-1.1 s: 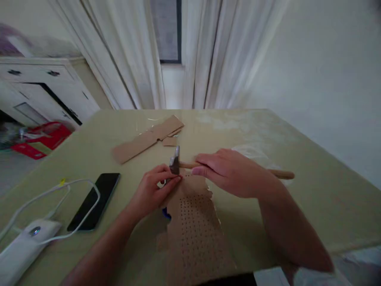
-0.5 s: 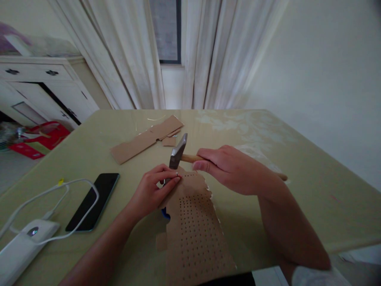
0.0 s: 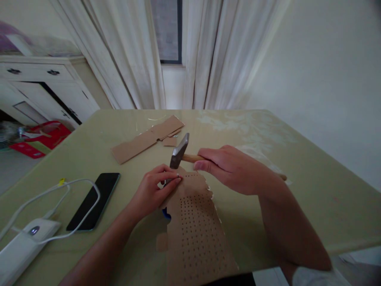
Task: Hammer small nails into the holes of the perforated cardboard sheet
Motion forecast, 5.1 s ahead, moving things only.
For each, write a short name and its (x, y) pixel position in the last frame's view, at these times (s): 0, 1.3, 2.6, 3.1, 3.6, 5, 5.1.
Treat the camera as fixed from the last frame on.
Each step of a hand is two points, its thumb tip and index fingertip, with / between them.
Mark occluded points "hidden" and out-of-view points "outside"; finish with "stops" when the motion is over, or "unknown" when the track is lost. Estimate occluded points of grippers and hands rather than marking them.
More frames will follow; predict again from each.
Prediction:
wooden-handled hammer: (195, 159) (194, 171) (206, 145) (264, 151) (248, 150) (253, 146) (252, 145)
perforated cardboard sheet: (196, 224) (197, 223) (197, 223) (198, 220) (188, 220) (193, 217) (193, 217)
left hand: (179, 180)/(183, 179) (184, 189)/(182, 177) (176, 174)/(174, 159) (174, 166)/(176, 171) (174, 170)/(175, 175) (152, 168)/(148, 171) (152, 170)/(149, 173)
right hand: (193, 164)/(204, 171) (193, 173)/(200, 176) (203, 150)/(211, 161) (264, 151)/(248, 158) (234, 155)/(237, 169) (231, 149)/(234, 167) (231, 149)/(234, 167)

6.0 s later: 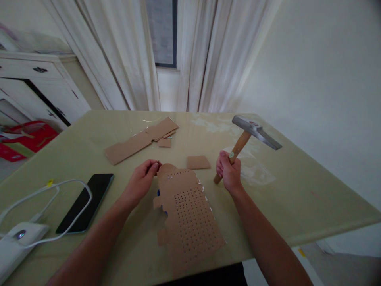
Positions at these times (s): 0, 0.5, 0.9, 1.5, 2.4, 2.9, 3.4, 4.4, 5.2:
wooden-handled hammer: (239, 145) (239, 145) (238, 145) (234, 147) (236, 146) (236, 146) (235, 145) (234, 145) (226, 143)
perforated cardboard sheet: (187, 213) (187, 219) (186, 223) stops
small metal nail: (159, 164) (157, 163) (155, 162) (174, 166) (181, 174) (182, 175) (182, 176) (183, 177) (184, 178)
left hand: (161, 163)/(161, 167) (173, 170)/(171, 172) (157, 161)/(155, 161) (174, 164)/(175, 164) (180, 174)/(183, 172) (180, 175)/(183, 174) (180, 175)/(184, 174) (182, 177)/(184, 177) (182, 177)/(185, 177)

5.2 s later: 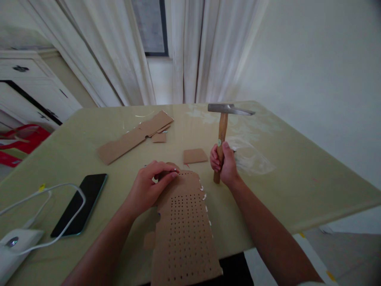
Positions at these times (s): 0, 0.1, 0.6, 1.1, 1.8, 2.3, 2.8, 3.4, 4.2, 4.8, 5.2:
wooden-handled hammer: (222, 133) (222, 133) (250, 137) (208, 155) (193, 162) (189, 167) (191, 156) (189, 168) (189, 171) (246, 131) (258, 140)
left hand: (176, 173)/(179, 172) (176, 173)/(179, 172) (176, 172)/(178, 172) (177, 172)/(179, 170) (177, 172)/(180, 172) (177, 174)/(179, 174) (177, 175)/(180, 176) (179, 179)/(180, 177) (183, 184)/(180, 166) (140, 159)/(139, 161) (144, 168)/(140, 172)
right hand: (223, 140)/(216, 158) (222, 139)/(216, 158) (256, 132)/(236, 146) (204, 152)/(211, 171) (182, 160)/(202, 178) (179, 164)/(204, 181) (179, 157)/(203, 175) (179, 164)/(203, 180) (184, 169)/(201, 185) (250, 129)/(231, 140) (265, 139)/(243, 149)

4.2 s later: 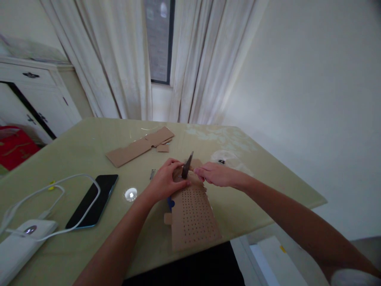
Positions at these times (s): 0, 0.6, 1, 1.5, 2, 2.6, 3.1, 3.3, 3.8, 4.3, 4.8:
wooden-handled hammer: (196, 170) (234, 143) (241, 149) (239, 148) (217, 148) (217, 150) stops
small metal nail: hidden hidden hidden (151, 174) (152, 167) (184, 170) (187, 172) stops
left hand: (190, 181)/(187, 168) (150, 163)/(147, 166) (149, 173)/(145, 177) (151, 173)/(147, 177) (151, 168)/(149, 171) (181, 167)/(180, 167) (185, 171)/(186, 172) stops
right hand: (193, 168)/(205, 180) (236, 141)/(225, 149) (244, 148)/(232, 155) (238, 146)/(229, 154) (210, 149)/(213, 163) (209, 149)/(213, 162) stops

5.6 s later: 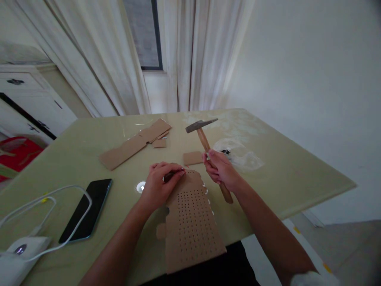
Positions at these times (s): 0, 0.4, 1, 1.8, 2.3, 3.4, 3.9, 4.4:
wooden-handled hammer: (207, 149) (218, 173) (217, 176) (214, 176) (212, 177) (215, 169) (219, 168) (220, 165)
right hand: (209, 149)/(205, 162) (219, 174)/(227, 195) (218, 178)/(225, 198) (212, 175)/(220, 195) (209, 172)/(218, 193) (212, 168)/(220, 190) (214, 165)/(223, 188) (215, 164)/(224, 186)

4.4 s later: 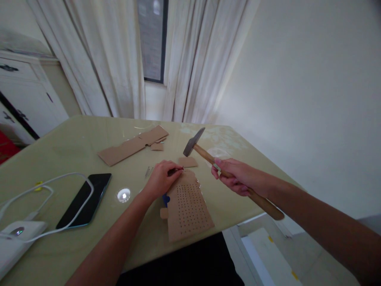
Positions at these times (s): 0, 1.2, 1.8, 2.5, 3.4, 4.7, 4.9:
wooden-handled hammer: (213, 161) (205, 169) (202, 176) (219, 142) (227, 145) (209, 148) (201, 158)
perforated cardboard sheet: (188, 203) (187, 205) (187, 206) (185, 204) (184, 196) stops
left hand: (181, 170)/(182, 171) (184, 178)/(181, 168) (184, 178)/(180, 167) (174, 159)/(173, 158) (177, 168)/(179, 173) (172, 161)/(179, 171) (173, 160)/(179, 170)
right hand: (210, 160)/(214, 177) (203, 168)/(209, 184) (200, 171)/(206, 187) (217, 145)/(210, 155) (224, 148)/(216, 158) (213, 149)/(209, 165) (206, 161)/(207, 176)

